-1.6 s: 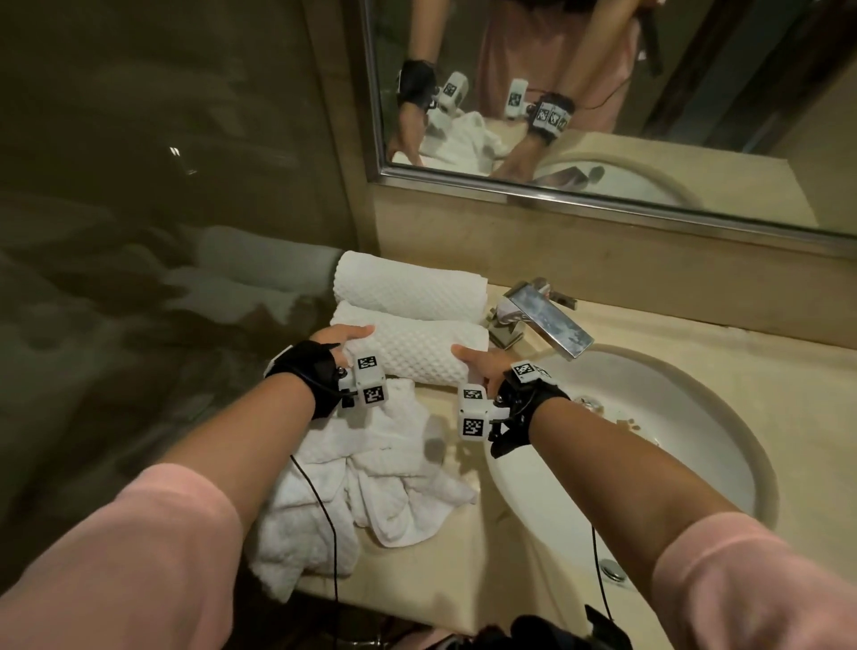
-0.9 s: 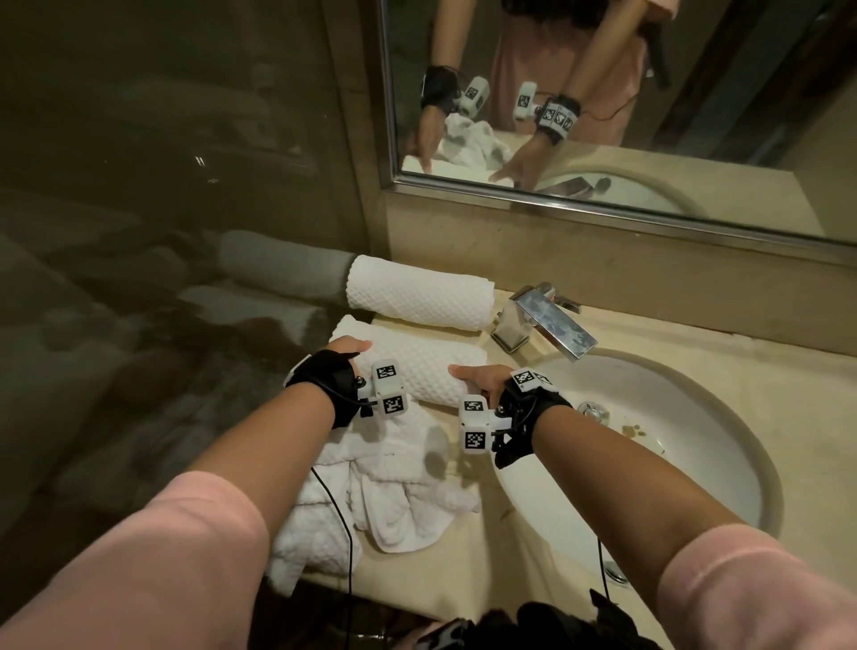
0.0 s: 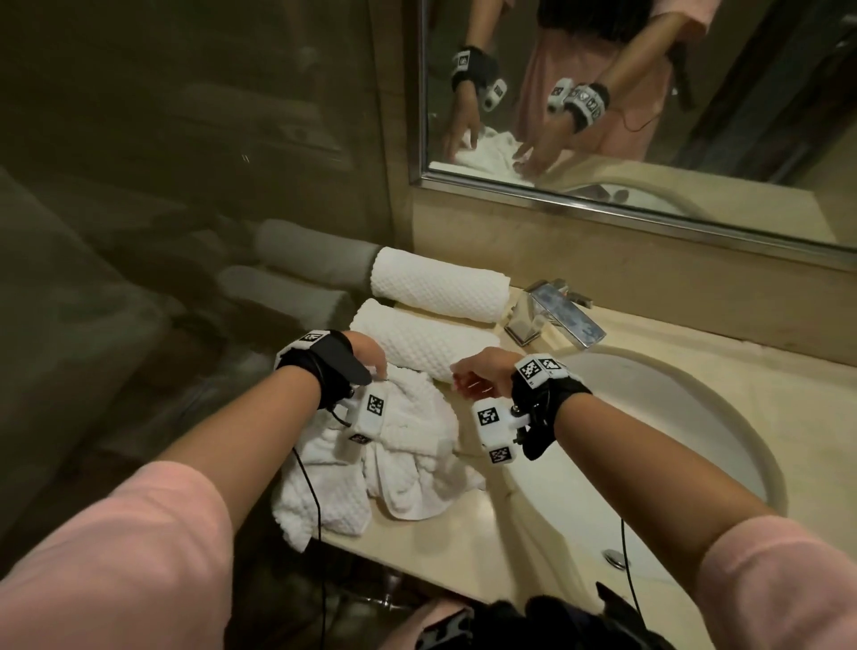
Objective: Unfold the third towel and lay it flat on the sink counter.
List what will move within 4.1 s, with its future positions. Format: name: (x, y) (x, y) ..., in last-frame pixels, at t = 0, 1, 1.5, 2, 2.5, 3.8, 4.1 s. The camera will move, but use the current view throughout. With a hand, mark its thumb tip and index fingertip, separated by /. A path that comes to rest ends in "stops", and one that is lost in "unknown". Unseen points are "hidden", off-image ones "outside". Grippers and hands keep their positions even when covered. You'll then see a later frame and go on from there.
white towel with embossed flower: (379, 453) (397, 481) (545, 603) outside outside hidden hidden
left hand: (378, 381)/(390, 383) (410, 461)/(416, 448) (580, 641)/(572, 580) outside unknown
right hand: (451, 376)/(456, 385) (445, 468)/(432, 464) (629, 591)/(589, 587) outside unknown

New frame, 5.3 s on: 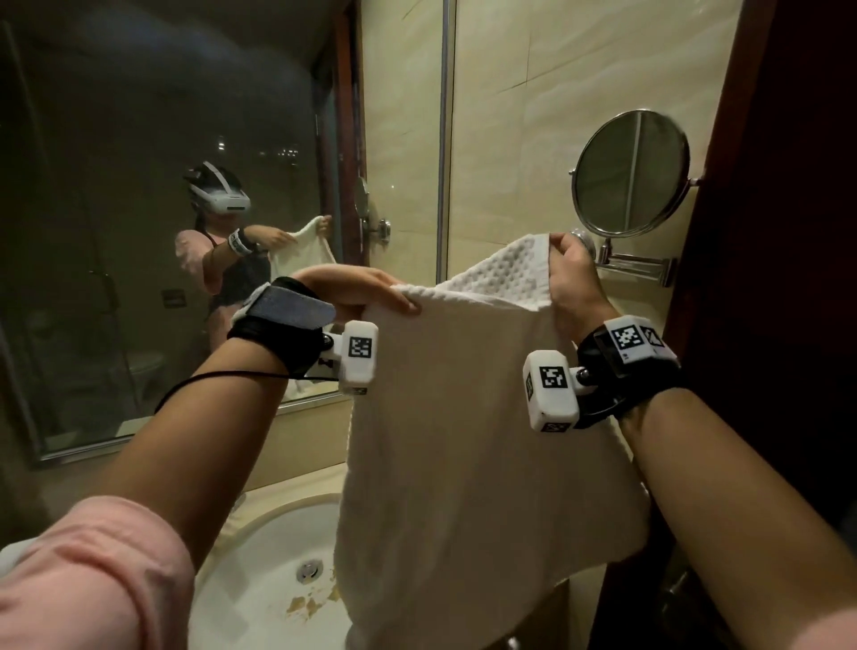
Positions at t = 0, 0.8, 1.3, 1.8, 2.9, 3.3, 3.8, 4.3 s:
white towel with embossed flower: (469, 456) (500, 449) (444, 434) (467, 433) outside outside (447, 560) (386, 521)
left hand: (417, 319)/(421, 320) (505, 246)/(519, 244) (447, 213)/(457, 217) (403, 248)/(414, 253) (392, 279)/(410, 299) (364, 313)/(369, 320) (320, 332)/(324, 349) (280, 349)/(283, 367)
right hand: (538, 244)/(533, 245) (535, 220)/(540, 226) (481, 420)/(473, 413) (579, 320)/(563, 319) (816, 317)/(839, 353) (710, 363)/(745, 413) (559, 404)/(569, 389) (500, 347)/(501, 341)

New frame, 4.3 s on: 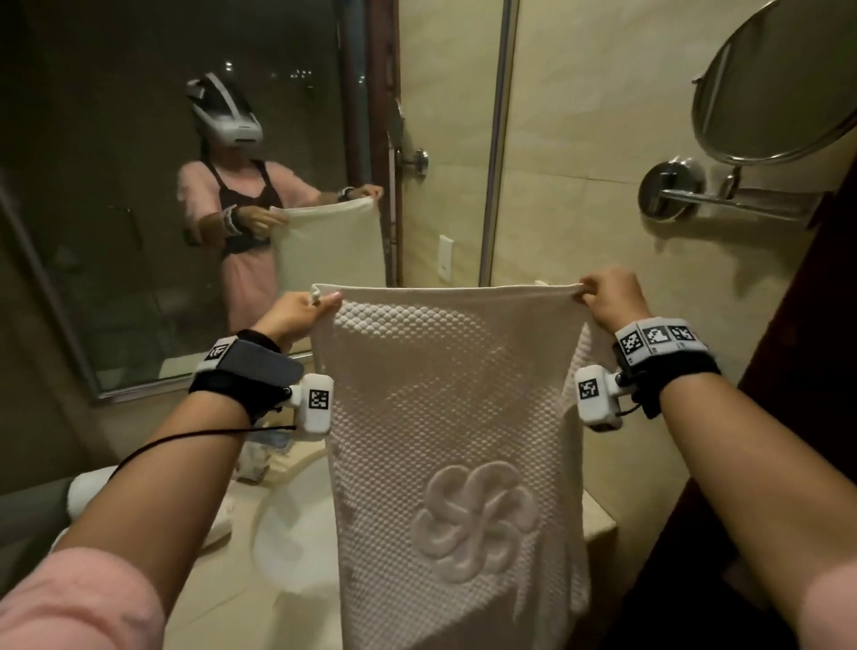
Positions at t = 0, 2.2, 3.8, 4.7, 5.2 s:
white towel with embossed flower: (458, 476) (431, 476) (441, 505) (450, 504) (452, 502)
left hand: (340, 295)/(342, 314) (322, 418)/(313, 422) (327, 622)/(325, 617) (346, 634)/outside (342, 643)/outside
right hand: (582, 297)/(581, 290) (464, 388)/(463, 385) (563, 531)/(562, 533) (575, 547)/(577, 548) (576, 550)/(580, 549)

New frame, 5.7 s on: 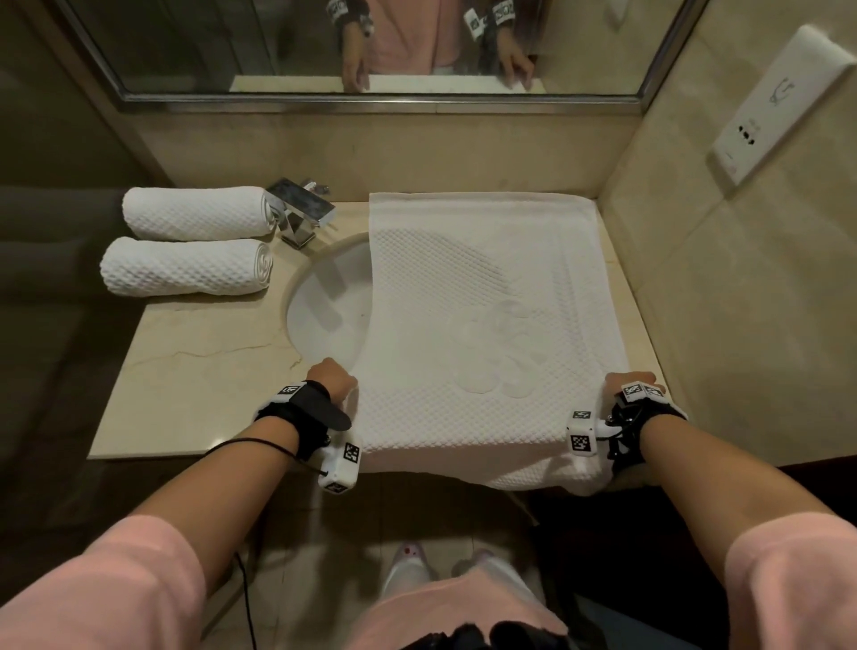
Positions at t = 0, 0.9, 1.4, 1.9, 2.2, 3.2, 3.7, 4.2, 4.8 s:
white towel with embossed flower: (482, 339) (485, 356) (484, 358) (485, 355) (485, 351) (491, 335) (486, 330) (485, 331) (491, 338)
left hand: (352, 383)/(342, 391) (399, 303)/(371, 316) (386, 313)/(373, 318) (394, 311)/(382, 316) (393, 314)/(396, 318) (330, 442)/(309, 444) (354, 446)/(347, 442) (361, 463)/(363, 459) (366, 467)/(360, 473)
right hand: (607, 393)/(617, 392) (600, 283)/(612, 294) unknown

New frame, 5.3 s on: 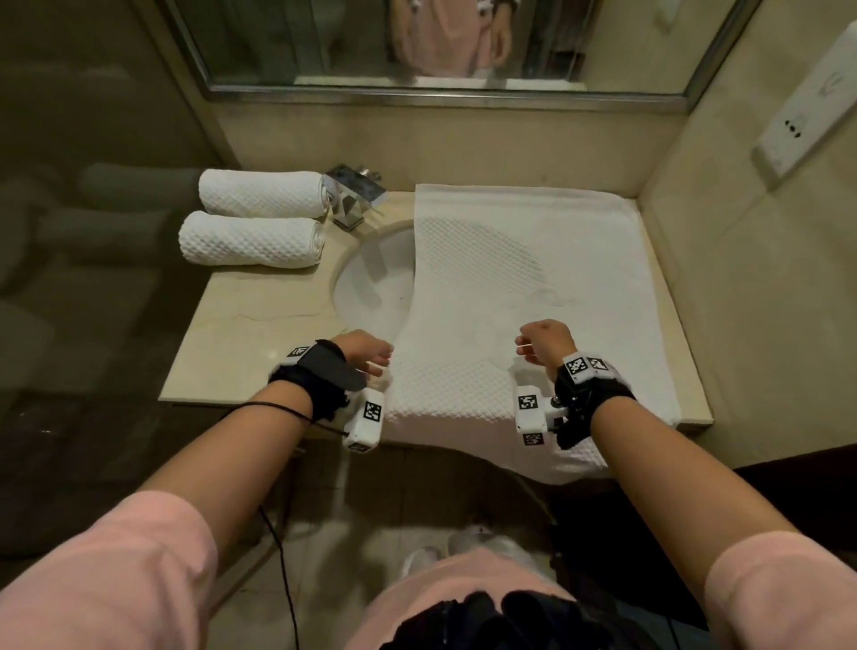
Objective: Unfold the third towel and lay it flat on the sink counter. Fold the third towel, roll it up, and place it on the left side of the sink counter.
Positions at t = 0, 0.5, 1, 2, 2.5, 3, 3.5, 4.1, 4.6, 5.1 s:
white towel with embossed flower: (529, 326) (529, 326) (529, 326) (527, 324) (529, 317) (544, 302) (579, 336) (581, 348) (567, 349) (570, 361)
left hand: (390, 350)/(391, 359) (405, 303)/(399, 310) (400, 282)/(400, 288) (419, 298)/(420, 304) (434, 269)/(432, 265) (447, 232)/(446, 220) (555, 193)/(563, 161) (590, 261)/(591, 258) (531, 211)/(541, 199) (535, 208)/(548, 206)
right hand: (526, 332)/(520, 335) (492, 285)/(489, 294) (437, 301)/(447, 320) (395, 344)/(408, 343) (431, 333)/(433, 337) (479, 330)/(471, 348) (613, 342)/(605, 357) (660, 373)/(671, 377) (603, 260)/(601, 232) (607, 262)/(592, 240)

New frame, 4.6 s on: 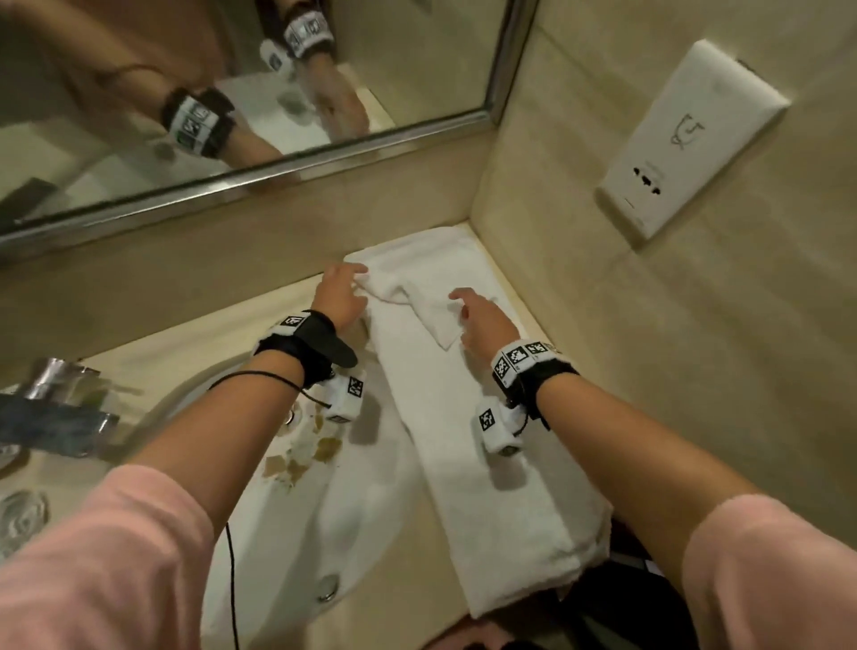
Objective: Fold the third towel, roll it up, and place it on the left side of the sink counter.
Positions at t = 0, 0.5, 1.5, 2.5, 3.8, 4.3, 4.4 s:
white towel with embossed flower: (462, 409) (466, 406) (467, 394) (467, 387) stops
left hand: (360, 299)/(364, 273) (361, 284)/(376, 271) (356, 263)/(351, 270) (367, 259)/(361, 259) (348, 265)/(338, 270) stops
right hand: (471, 338)/(454, 299) (473, 327)/(446, 305) (442, 267)/(442, 259) (452, 225)/(472, 230) (458, 228)/(467, 220) (452, 228)/(455, 228) (455, 228)/(456, 228)

